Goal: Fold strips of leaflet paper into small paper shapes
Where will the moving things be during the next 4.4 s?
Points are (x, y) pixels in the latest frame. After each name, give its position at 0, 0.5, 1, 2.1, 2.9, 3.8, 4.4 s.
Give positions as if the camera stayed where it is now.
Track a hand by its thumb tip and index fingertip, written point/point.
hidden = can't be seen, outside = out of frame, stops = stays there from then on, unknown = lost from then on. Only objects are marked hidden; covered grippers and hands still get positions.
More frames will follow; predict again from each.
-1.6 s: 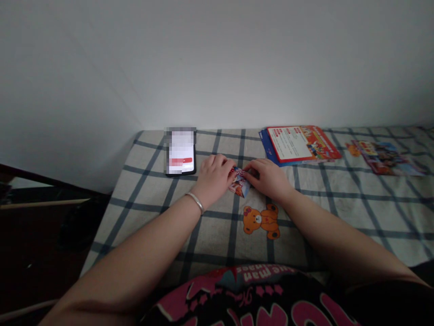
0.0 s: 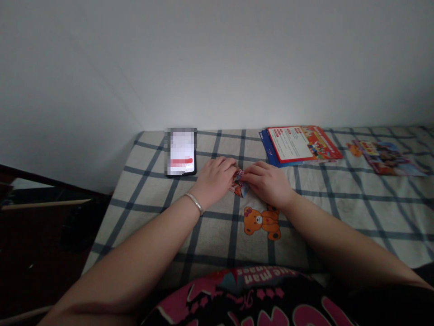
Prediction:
left hand: (234, 175)/(236, 172) (235, 178)/(237, 170) (235, 178)/(237, 170) (228, 177)/(233, 166) (222, 179)/(232, 166) (231, 179)/(234, 165) (229, 172)/(229, 172)
right hand: (245, 181)/(239, 181) (246, 181)/(241, 182) (255, 179)/(251, 181) (247, 186)/(235, 183) (254, 179)/(246, 182) (246, 178)/(241, 172) (246, 179)/(248, 178)

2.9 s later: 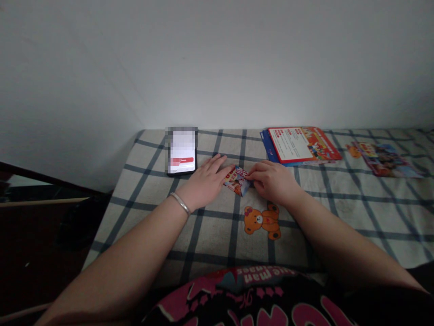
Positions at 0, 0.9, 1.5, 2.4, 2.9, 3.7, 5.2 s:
left hand: (222, 179)/(233, 166) (231, 179)/(235, 164) (229, 171)/(230, 172) (232, 177)/(234, 177) (230, 177)/(230, 182) (228, 174)/(231, 178) (232, 183)/(237, 177)
right hand: (255, 179)/(247, 182) (247, 177)/(242, 172) (246, 179)/(248, 178) (247, 186)/(244, 180) (252, 174)/(247, 170) (248, 177)/(249, 177) (248, 186)/(244, 182)

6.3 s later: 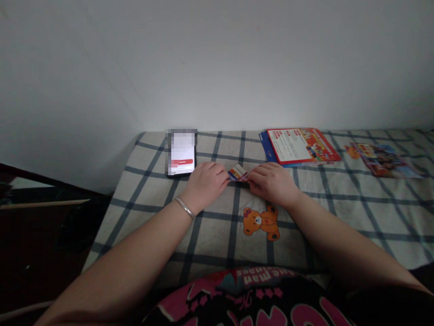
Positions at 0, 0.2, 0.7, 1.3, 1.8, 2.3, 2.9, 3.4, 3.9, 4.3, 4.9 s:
left hand: (228, 181)/(225, 180) (228, 181)/(224, 181) (228, 180)/(223, 182) (231, 182)/(226, 182) (229, 177)/(223, 180) (229, 174)/(222, 178) (232, 177)/(227, 180) (232, 176)/(235, 170) (232, 175)/(232, 173) stops
right hand: (250, 180)/(250, 183) (249, 182)/(249, 180) (254, 180)/(257, 181) (246, 180)/(247, 178) (247, 174)/(251, 179) (245, 171)/(249, 171) (247, 174)/(247, 176) (245, 175)/(244, 175) (241, 179)/(242, 175) (241, 177)/(242, 174) (247, 183)/(241, 182)

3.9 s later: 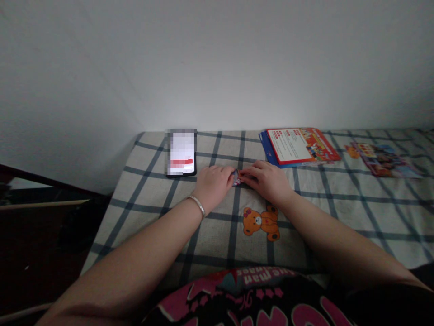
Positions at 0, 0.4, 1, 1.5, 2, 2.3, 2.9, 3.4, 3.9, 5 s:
left hand: (232, 175)/(232, 173) (233, 176)/(235, 173) (236, 178)/(233, 175) (239, 181)/(236, 174) (238, 180)/(236, 173) (237, 181)/(235, 173) (237, 181)/(236, 173) (235, 181)/(236, 172) (227, 183)/(234, 171) (228, 188)/(234, 184)
right hand: (241, 179)/(242, 175) (241, 178)/(241, 174) (247, 183)/(241, 182) (247, 182)/(242, 183) (251, 181)/(246, 183) (256, 180)/(251, 182) (264, 178)/(259, 182) (253, 186)/(239, 185) (250, 187)/(235, 185) (264, 177)/(258, 181)

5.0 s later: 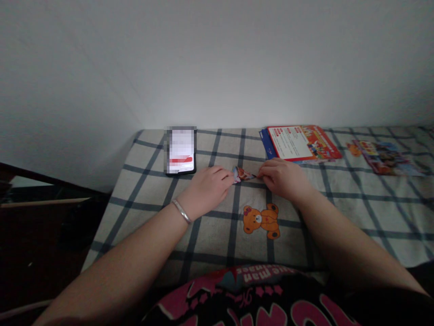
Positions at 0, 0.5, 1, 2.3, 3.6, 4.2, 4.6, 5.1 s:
left hand: (228, 186)/(233, 182) (230, 188)/(235, 183) (230, 186)/(236, 183) (232, 173)/(236, 161) (235, 174)/(237, 159) (235, 175)/(242, 167) (234, 180)/(245, 176) (234, 182)/(244, 181)
right hand: (264, 175)/(258, 179) (247, 179)/(239, 175) (246, 179)/(240, 175) (245, 179)/(239, 176) (246, 176)/(243, 171) (251, 171)/(247, 170) (253, 172)/(247, 173) (244, 181)/(244, 173)

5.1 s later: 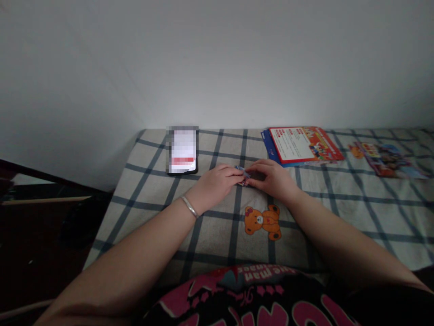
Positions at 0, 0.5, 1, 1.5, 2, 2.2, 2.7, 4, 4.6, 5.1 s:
left hand: (235, 183)/(246, 181) (234, 184)/(243, 181) (237, 182)/(240, 175) (235, 182)/(236, 179) (240, 182)/(239, 174) (239, 180)/(239, 175) (235, 180)/(232, 179) (236, 176)/(230, 180) (237, 175)/(236, 176) (238, 179)/(240, 179)
right hand: (245, 182)/(245, 173) (244, 183)/(241, 172) (243, 182)/(243, 175) (244, 183)/(253, 180) (244, 184)/(251, 179) (245, 183)/(252, 179) (243, 183)/(244, 171) (244, 177)/(243, 178) (244, 177)/(241, 176) (243, 180)/(242, 179)

